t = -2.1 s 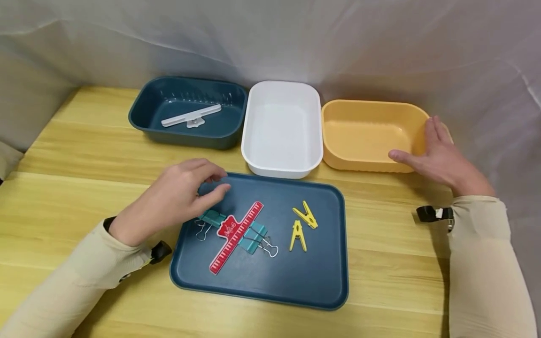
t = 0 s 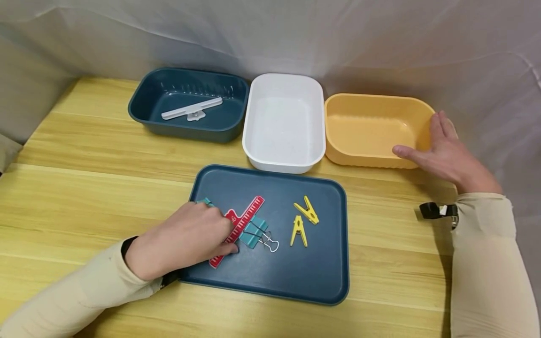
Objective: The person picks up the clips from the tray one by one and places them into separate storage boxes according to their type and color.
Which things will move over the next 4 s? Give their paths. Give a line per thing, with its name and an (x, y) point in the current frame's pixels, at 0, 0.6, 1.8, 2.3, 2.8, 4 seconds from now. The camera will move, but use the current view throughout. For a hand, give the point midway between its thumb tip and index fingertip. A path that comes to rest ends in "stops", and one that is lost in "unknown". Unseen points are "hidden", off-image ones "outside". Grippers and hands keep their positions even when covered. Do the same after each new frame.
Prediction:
red piano-pattern music clip: (237, 230) (239, 219) (246, 213) (251, 212) (256, 212) (261, 198)
left hand: (229, 249) (230, 235) (232, 224) (235, 219) (238, 216) (243, 204)

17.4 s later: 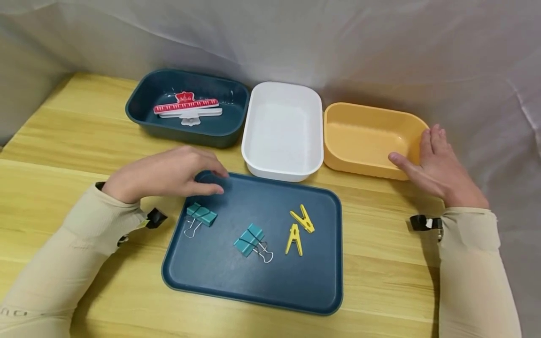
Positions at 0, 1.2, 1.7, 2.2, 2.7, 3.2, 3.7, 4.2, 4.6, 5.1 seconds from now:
teal binder clip: (200, 215) (200, 215) (202, 217) (206, 216) (208, 215) (210, 215) (215, 211) (223, 203) (226, 195) (231, 184)
left hand: (225, 187) (199, 205) (205, 215) (210, 214) (212, 215) (213, 216) (217, 212) (223, 203) (226, 195) (233, 185)

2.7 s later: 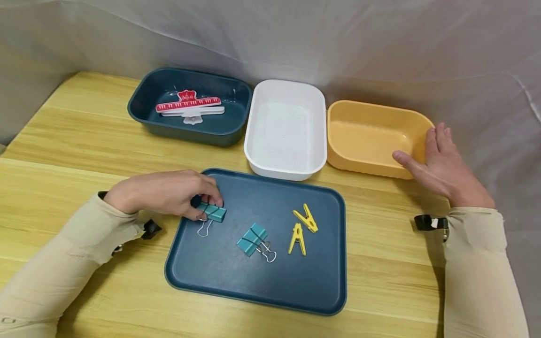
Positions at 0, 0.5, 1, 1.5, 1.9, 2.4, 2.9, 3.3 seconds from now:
teal binder clip: (211, 214) (212, 214) (218, 210) (225, 202) (228, 194) (234, 184) (240, 174) (251, 160)
left hand: (215, 215) (216, 215) (219, 211) (226, 203) (229, 194) (236, 184) (243, 172) (252, 160)

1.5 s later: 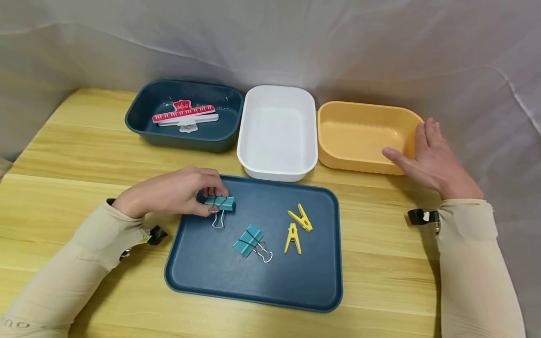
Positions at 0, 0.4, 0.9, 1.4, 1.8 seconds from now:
teal binder clip: (221, 205) (223, 197) (228, 187) (233, 177) (243, 163)
left hand: (222, 206) (224, 197) (230, 187) (236, 175) (245, 163)

